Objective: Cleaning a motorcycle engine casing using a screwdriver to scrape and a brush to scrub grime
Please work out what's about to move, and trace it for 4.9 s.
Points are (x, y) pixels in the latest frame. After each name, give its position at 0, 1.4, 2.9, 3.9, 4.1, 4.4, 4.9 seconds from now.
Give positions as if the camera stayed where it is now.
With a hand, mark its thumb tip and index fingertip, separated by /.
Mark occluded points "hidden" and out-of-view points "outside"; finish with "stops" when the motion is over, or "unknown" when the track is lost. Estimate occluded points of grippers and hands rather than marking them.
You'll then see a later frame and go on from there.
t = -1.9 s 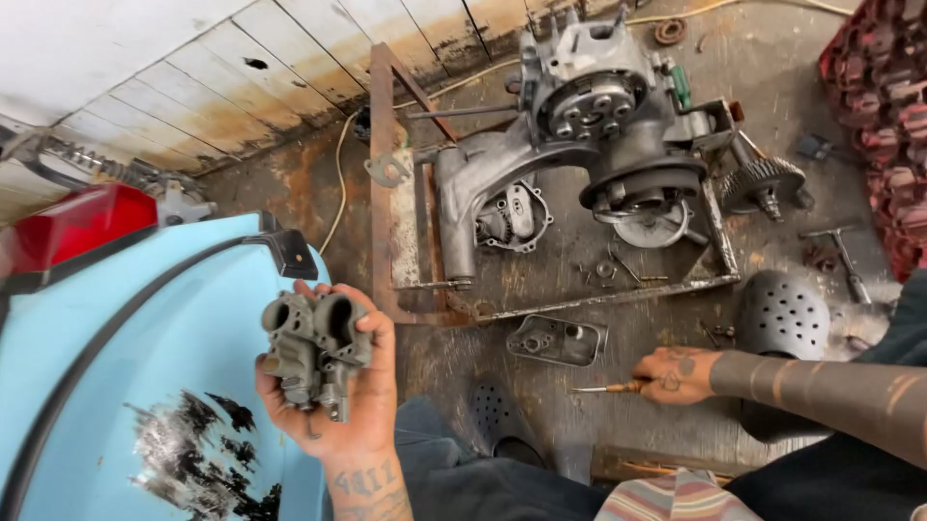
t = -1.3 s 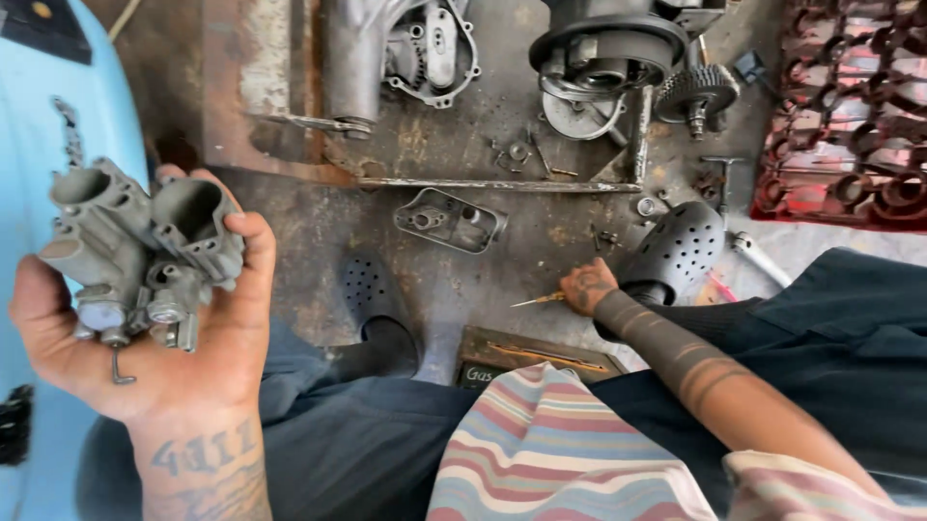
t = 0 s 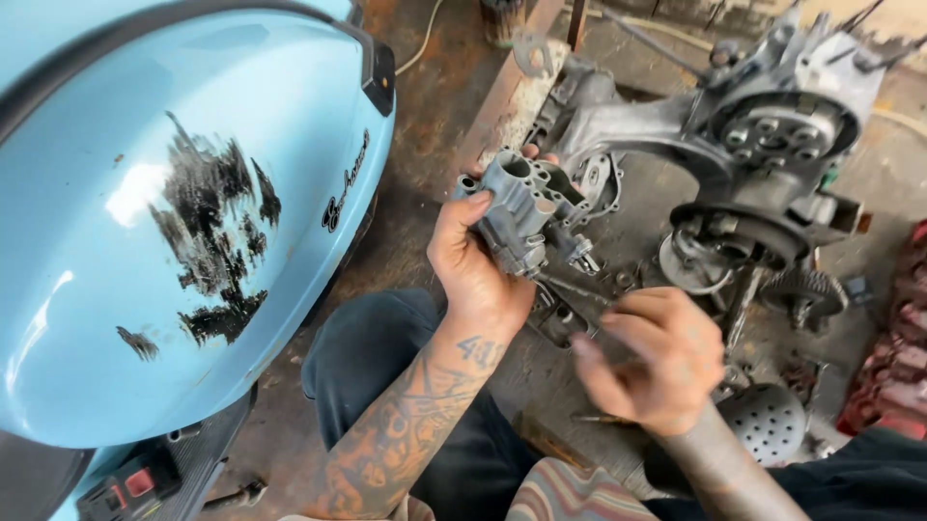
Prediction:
grey metal carburetor body: (524, 211) (500, 222) (509, 263) (495, 235) (494, 234) (512, 238) (515, 245)
left hand: (480, 203)/(484, 173) (438, 200)/(454, 161) (433, 223)/(480, 201) (418, 197)/(460, 172) (420, 196)/(462, 170) (441, 204)/(482, 181) (449, 213)/(491, 189)
right hand: (578, 335)/(607, 315) (555, 298)/(544, 333) (537, 341)/(530, 364) (523, 344)/(522, 339) (520, 344)/(522, 312) (527, 334)/(527, 319) (545, 320)/(524, 337)

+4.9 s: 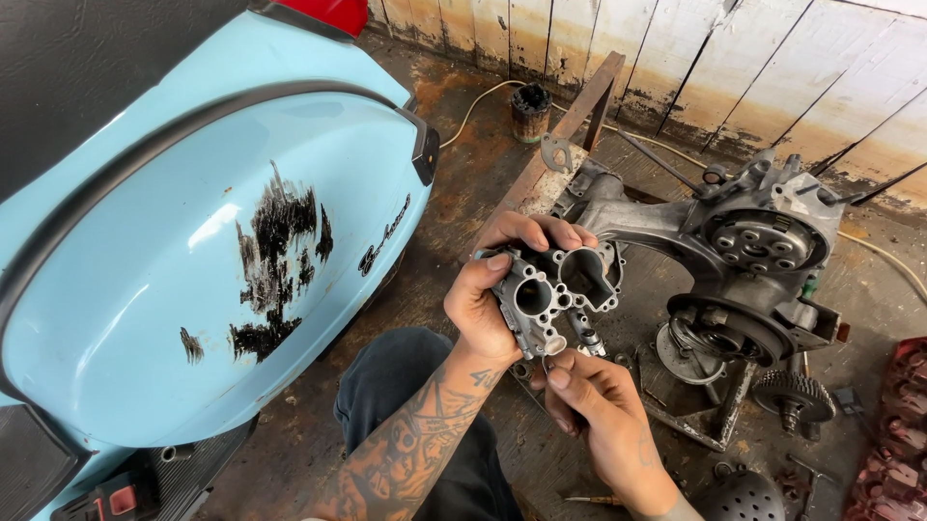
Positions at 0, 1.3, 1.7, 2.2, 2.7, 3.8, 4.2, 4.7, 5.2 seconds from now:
grey metal carburetor body: (553, 295) (557, 316) (558, 314) (560, 292) (561, 284) (551, 273) (540, 271) (534, 274) (549, 299)
left hand: (502, 264)/(540, 249) (503, 279)/(546, 275) (508, 276)/(547, 273) (510, 253)/(546, 245) (515, 244)/(544, 233) (501, 242)/(524, 229) (489, 240)/(513, 223) (479, 241)/(508, 224) (492, 275)/(529, 254)
right hand: (560, 372)/(538, 387) (542, 391)/(541, 383) (546, 386)/(533, 387) (548, 384)/(538, 375) (559, 373)/(569, 362) (559, 375)/(575, 388) (553, 378)/(579, 398) (548, 388)/(568, 393) (558, 409)/(570, 405)

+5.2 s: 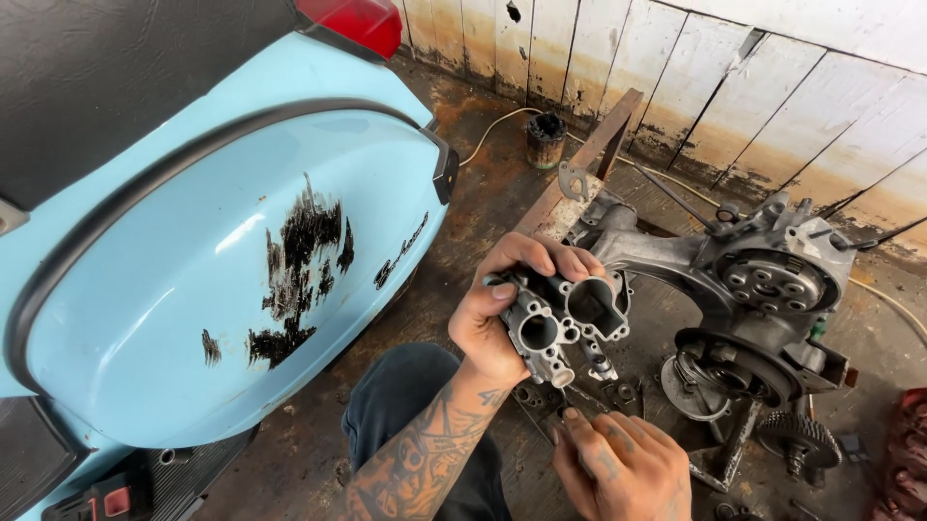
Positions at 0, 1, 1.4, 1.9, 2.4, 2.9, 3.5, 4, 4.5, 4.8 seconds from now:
grey metal carburetor body: (562, 321) (563, 333) (555, 326) (576, 336) (589, 350) (580, 340) (572, 333) (578, 336) (577, 345) (575, 344)
left hand: (508, 295)/(544, 277) (510, 303)/(550, 286) (499, 293)/(537, 277) (529, 306)/(568, 289) (543, 318)/(584, 307) (533, 309)/(574, 298) (526, 298)/(564, 283) (534, 299)/(572, 289) (532, 311)/(571, 300) (530, 308)/(568, 300)
right hand: (562, 432)/(574, 429) (561, 442)/(565, 418) (563, 443)/(560, 401) (550, 452)/(561, 418) (549, 453)/(564, 438) (547, 453)/(564, 434) (545, 455)/(557, 410) (533, 455)/(553, 421) (534, 457)/(555, 435) (530, 456)/(553, 448)

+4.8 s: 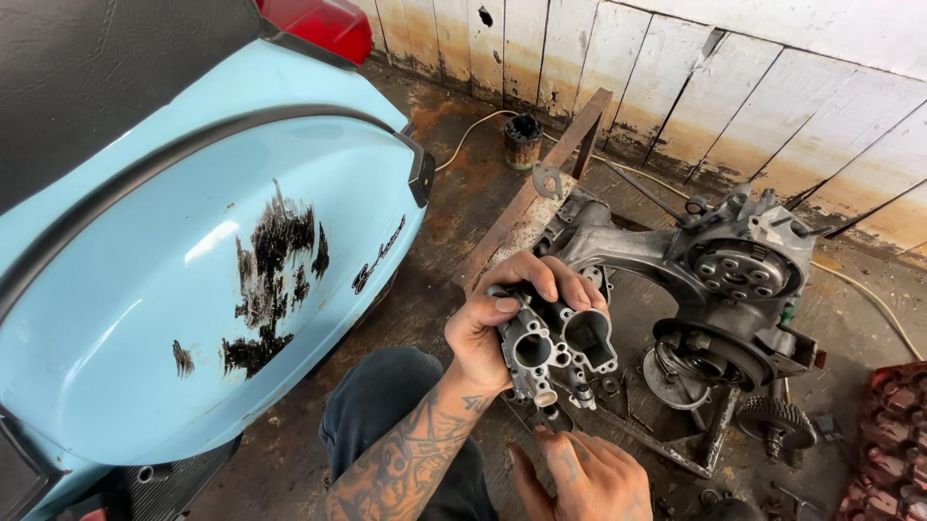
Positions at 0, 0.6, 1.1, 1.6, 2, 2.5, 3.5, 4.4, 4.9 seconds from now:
right hand: (519, 456)/(541, 447) (525, 462)/(541, 436) (524, 460)/(541, 433) (527, 461)/(540, 431) stops

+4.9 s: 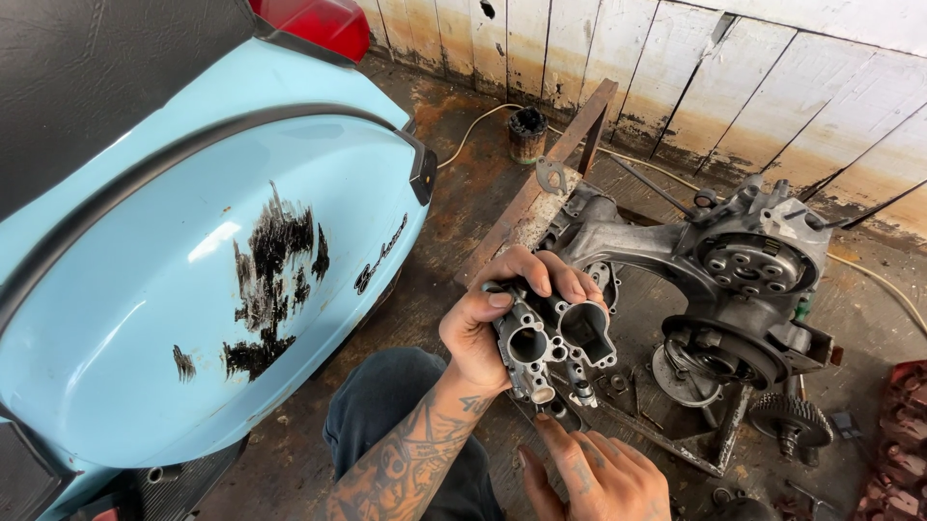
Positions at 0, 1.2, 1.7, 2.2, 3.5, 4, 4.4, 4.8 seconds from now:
grey metal carburetor body: (553, 339) (562, 365) (550, 347) (562, 365) (593, 322) (537, 341) (475, 358) (447, 356)
left hand: (501, 304)/(539, 294) (517, 325)/(556, 318) (504, 309)/(541, 301) (520, 326)/(561, 317) (566, 280)/(589, 281) (523, 305)/(540, 309) (468, 334)/(475, 330) (438, 331)/(449, 332)
right hand: (532, 460)/(545, 424) (522, 467)/(545, 469) (524, 463)/(535, 428) (516, 467)/(542, 474) (868, 469)/(883, 470) (834, 496)/(853, 504) (748, 500)/outside outside/(679, 520)

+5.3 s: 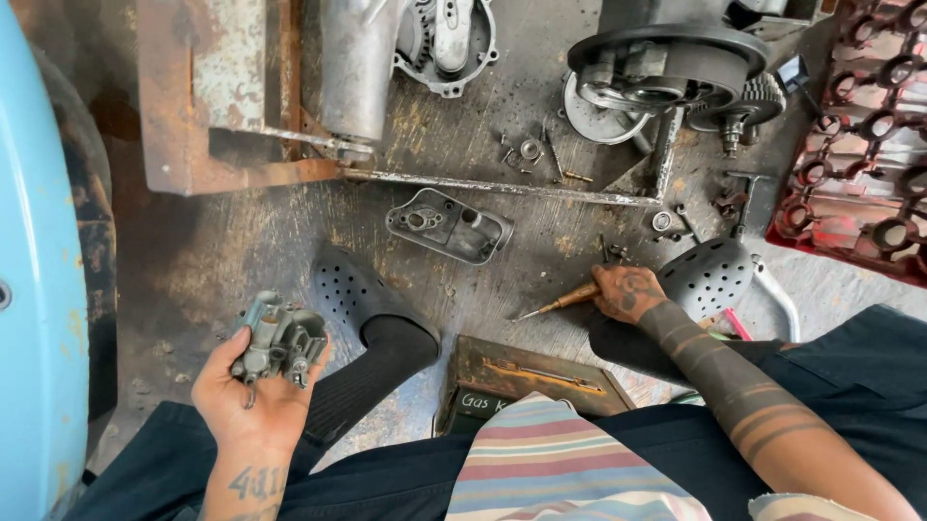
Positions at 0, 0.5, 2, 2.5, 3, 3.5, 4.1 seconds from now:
grey metal carburetor body: (281, 342) (363, 305) (516, 332) hidden hidden (228, 383) (525, 242)
screwdriver with amber handle: (562, 301) (562, 301) (548, 302) (613, 325) hidden hidden hidden
left hand: (243, 335)/(267, 301) (331, 304)/(351, 250) (429, 345)/(483, 146) unknown
right hand: (599, 291)/(602, 281) (593, 287)/(589, 279) (606, 258)/(600, 254) (594, 331)/(639, 301) unknown

